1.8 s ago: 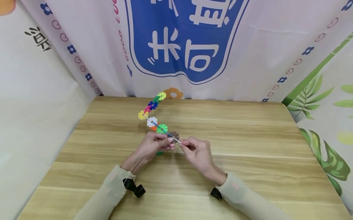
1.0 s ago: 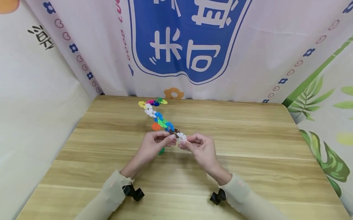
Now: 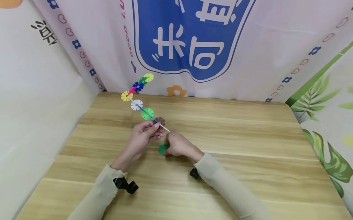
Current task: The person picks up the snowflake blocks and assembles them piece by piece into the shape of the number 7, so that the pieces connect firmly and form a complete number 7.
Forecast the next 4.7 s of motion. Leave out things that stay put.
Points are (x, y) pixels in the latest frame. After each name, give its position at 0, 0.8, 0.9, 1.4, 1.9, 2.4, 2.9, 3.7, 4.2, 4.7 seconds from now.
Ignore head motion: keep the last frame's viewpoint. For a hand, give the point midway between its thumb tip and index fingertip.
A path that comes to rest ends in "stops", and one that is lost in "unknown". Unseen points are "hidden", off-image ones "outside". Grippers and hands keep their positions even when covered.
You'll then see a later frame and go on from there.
multicolored snowflake block chain: (142, 109) (154, 114) (151, 116) (154, 118) (156, 120) (158, 124) (157, 124) (154, 119) (144, 112) (123, 112)
green snowflake block: (164, 149) (190, 142) (193, 142) (191, 141) (189, 142) (188, 145) (185, 146) (183, 145) (172, 141) (152, 138)
left hand: (156, 126) (165, 130) (165, 131) (165, 133) (168, 135) (170, 140) (168, 141) (168, 139) (166, 141) (146, 140)
right hand: (160, 150) (187, 140) (189, 140) (189, 141) (187, 142) (186, 145) (184, 145) (182, 144) (170, 140) (158, 124)

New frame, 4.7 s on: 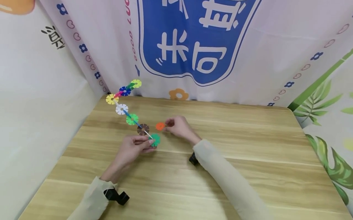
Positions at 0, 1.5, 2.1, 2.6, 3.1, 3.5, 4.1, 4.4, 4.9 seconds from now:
multicolored snowflake block chain: (127, 114) (150, 116) (152, 117) (152, 120) (153, 120) (157, 124) (160, 120) (171, 124) (187, 129)
green snowflake block: (155, 140) (175, 141) (178, 141) (179, 144) (179, 143) (181, 147) (180, 149) (189, 153) (198, 160)
orange snowflake block: (160, 126) (186, 145) (184, 146) (186, 148) (185, 147) (185, 151) (186, 155) (193, 161) (200, 170)
left hand: (148, 142) (169, 142) (171, 142) (174, 145) (173, 146) (175, 150) (175, 151) (183, 157) (193, 165)
right hand: (160, 127) (183, 146) (181, 149) (181, 152) (180, 151) (180, 155) (179, 157) (190, 139) (185, 137)

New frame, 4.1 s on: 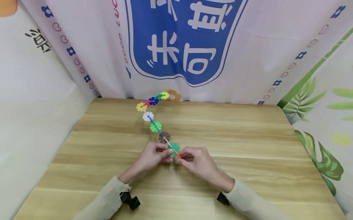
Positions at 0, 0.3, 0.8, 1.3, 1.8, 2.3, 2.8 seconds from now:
multicolored snowflake block chain: (152, 122) (163, 125) (179, 130) (185, 132) (194, 136) (195, 136) (193, 133)
green snowflake block: (174, 150) (182, 154) (192, 161) (188, 162) (191, 171) (195, 172) (192, 165)
orange snowflake block: (179, 156) (186, 162) (193, 171) (188, 171) (190, 180) (194, 181) (190, 175)
left hand: (168, 153) (177, 158) (186, 165) (183, 164) (163, 130) (163, 115) (163, 115)
right hand: (173, 159) (183, 140) (178, 138) (178, 138) (189, 145) (189, 145) (191, 137)

